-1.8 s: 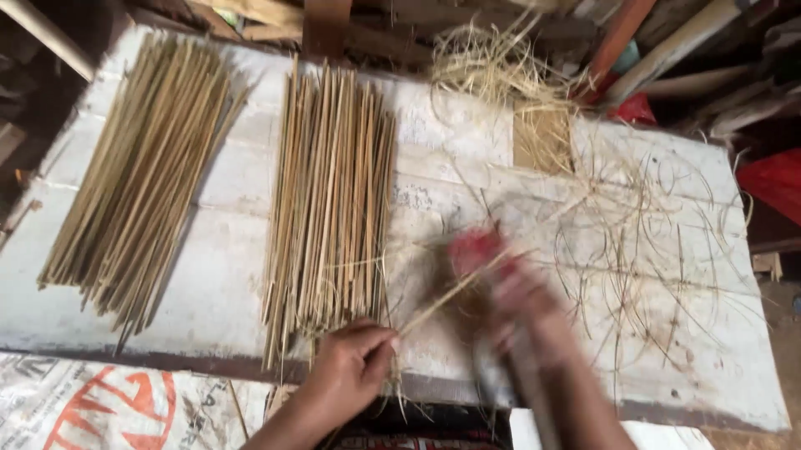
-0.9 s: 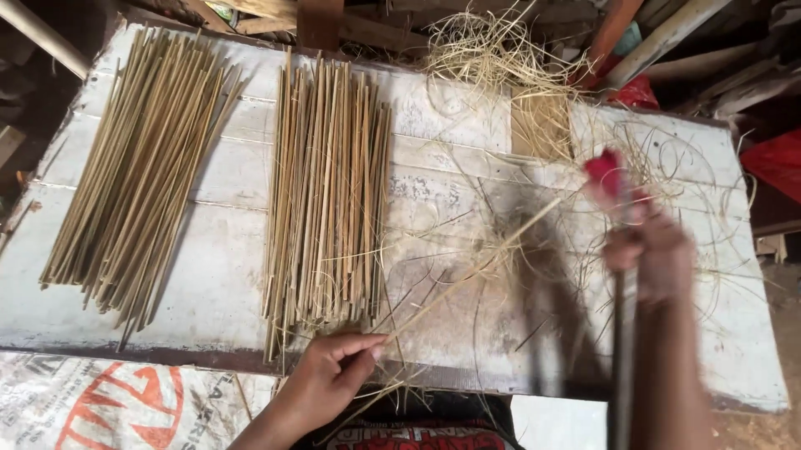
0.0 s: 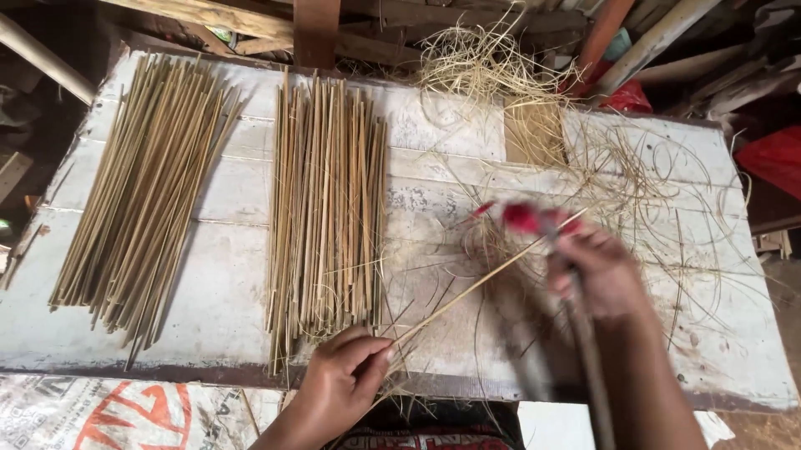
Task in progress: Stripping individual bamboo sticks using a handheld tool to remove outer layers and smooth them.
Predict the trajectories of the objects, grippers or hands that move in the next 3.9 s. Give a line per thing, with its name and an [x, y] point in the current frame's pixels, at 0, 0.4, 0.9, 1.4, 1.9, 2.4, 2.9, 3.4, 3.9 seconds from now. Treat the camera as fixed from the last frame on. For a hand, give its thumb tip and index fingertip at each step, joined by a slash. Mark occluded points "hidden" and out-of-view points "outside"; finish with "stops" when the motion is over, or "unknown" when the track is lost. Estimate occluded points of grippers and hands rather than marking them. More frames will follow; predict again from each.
long-handled knife: [579, 319] [532, 330] [521, 338] [496, 338] [470, 370] [554, 320] [548, 334] [512, 333] [465, 364]
thin bamboo stick: [466, 291] [469, 284] [453, 291] [430, 309] [433, 325] [438, 309] [314, 179] [385, 304] [420, 314]
left hand: [387, 354]/[393, 350] [386, 345]/[394, 340] [378, 349]/[385, 336] [394, 339]/[404, 338] [412, 348]/[420, 352] [413, 340]/[424, 347] [329, 197]/[353, 206] [348, 323]/[366, 320] [399, 325]/[406, 326]
right hand: [557, 235]/[545, 236] [503, 272]/[492, 267] [490, 280]/[480, 268] [474, 282]/[468, 284] [441, 334]/[422, 335] [549, 261]/[538, 232] [546, 296]/[549, 285] [504, 281]/[496, 272] [439, 322]/[437, 313]

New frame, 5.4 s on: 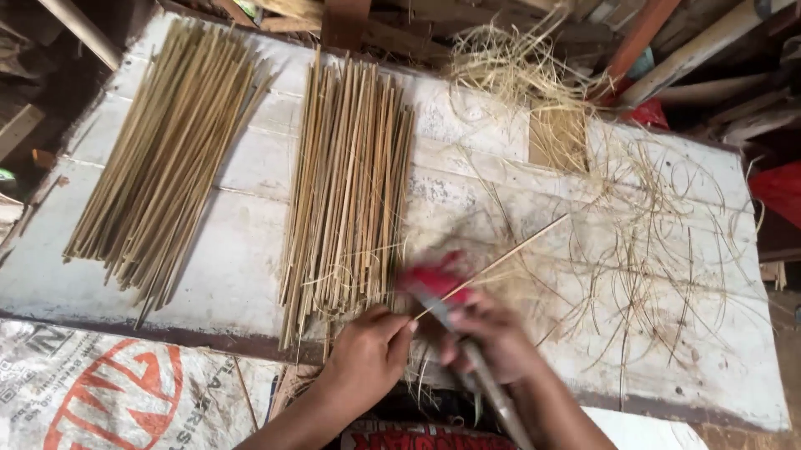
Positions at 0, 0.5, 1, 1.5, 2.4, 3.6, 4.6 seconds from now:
long-handled knife: [471, 352] [473, 359] [568, 297] [560, 320] [499, 343] [564, 310] [489, 354]
thin bamboo stick: [461, 286] [458, 294] [465, 300] [456, 289] [472, 285] [438, 296] [421, 312]
left hand: [405, 328]/[411, 333] [406, 329]/[424, 316] [409, 351]/[425, 331] [395, 330]/[411, 317] [409, 322]/[416, 320] [392, 320]/[390, 329] [405, 318]/[418, 309]
right hand: [448, 318]/[456, 309] [452, 324]/[445, 321] [561, 237]/[544, 226] [542, 258]/[543, 257] [474, 296]/[460, 282] [556, 250]/[560, 259] [459, 305]/[461, 310]

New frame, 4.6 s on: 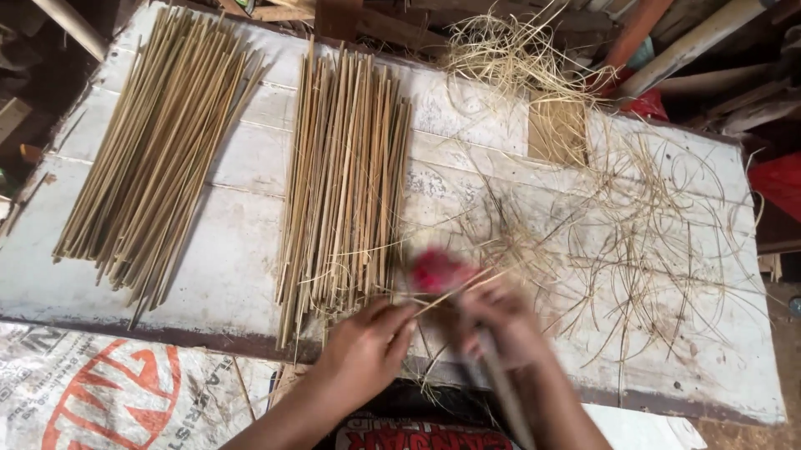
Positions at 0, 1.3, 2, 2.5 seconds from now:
long-handled knife: [488, 352] [587, 303] [531, 328] [478, 243]
thin bamboo stick: [419, 311] [480, 291] [428, 302] hidden
left hand: [403, 318]/[417, 308] [359, 357]/[362, 362] [321, 374]/[329, 369] [169, 287]/[167, 287]
right hand: [458, 303]/[460, 308] [591, 253]/[591, 255] [512, 273]/[510, 277] [448, 186]/[440, 174]

